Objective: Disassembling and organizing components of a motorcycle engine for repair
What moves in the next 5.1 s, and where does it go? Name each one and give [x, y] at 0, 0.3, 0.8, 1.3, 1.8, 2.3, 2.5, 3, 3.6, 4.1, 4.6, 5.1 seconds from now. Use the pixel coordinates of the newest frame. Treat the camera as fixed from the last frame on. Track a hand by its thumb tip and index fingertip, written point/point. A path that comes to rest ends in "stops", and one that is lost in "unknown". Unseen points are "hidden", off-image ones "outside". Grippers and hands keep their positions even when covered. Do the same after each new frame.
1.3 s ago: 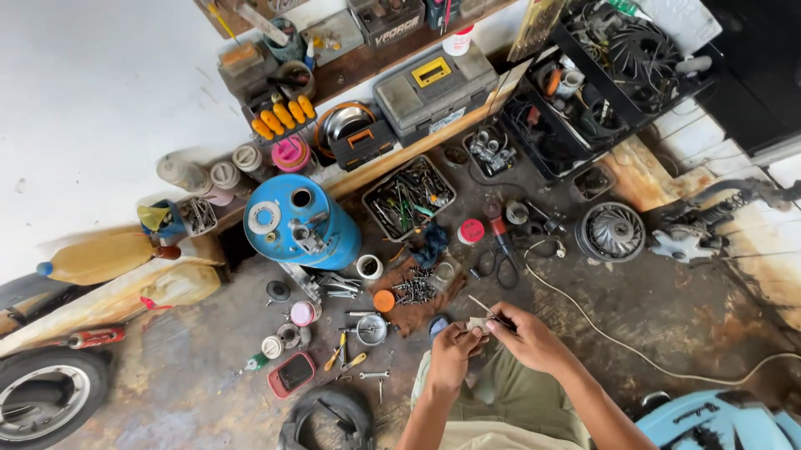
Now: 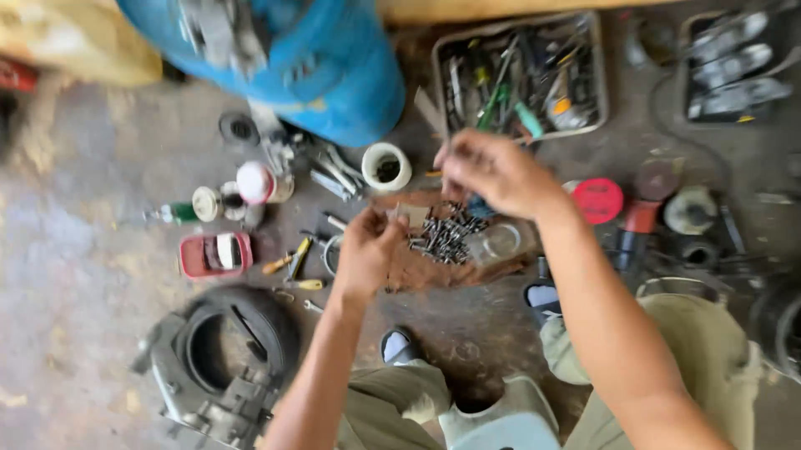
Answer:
black-handled scissors: [453, 155] [424, 196] [386, 268] [420, 293] [441, 279] [434, 277] stops
small beige piece of sandpaper: [412, 215] [399, 241] [372, 295] [348, 321] [388, 282] [411, 260] [411, 260] [406, 256] stops
left hand: [406, 219]/[401, 224] [394, 232]/[390, 229] [368, 281]/[364, 273] [349, 309]/[343, 296] [388, 279]/[385, 272] [411, 257]/[405, 253] [411, 257]/[406, 254] [410, 263]/[403, 258] [409, 267]/[411, 252] stops
right hand: [446, 169]/[441, 166] [437, 148]/[409, 134] [413, 225]/[383, 214] [458, 276]/[442, 264] [462, 269]/[445, 264] [452, 268]/[442, 264] [453, 265]/[444, 260] [450, 219]/[444, 216] [435, 216]/[432, 216] [436, 240]/[427, 236] [446, 208]/[440, 205] [457, 187]/[457, 181]

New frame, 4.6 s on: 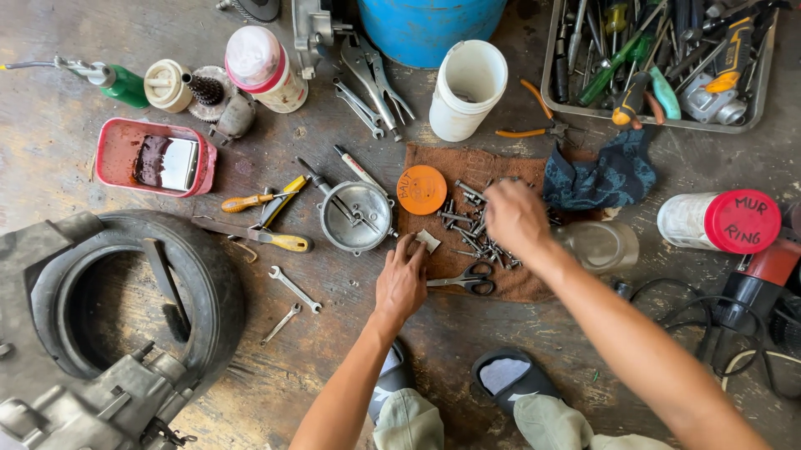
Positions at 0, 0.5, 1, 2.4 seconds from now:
small steel bolt: hidden hidden [503, 181] [474, 221]
right hand: [492, 200]/[485, 195] [508, 183]/[511, 175] [509, 187]/[510, 179] [481, 217]/[471, 210]

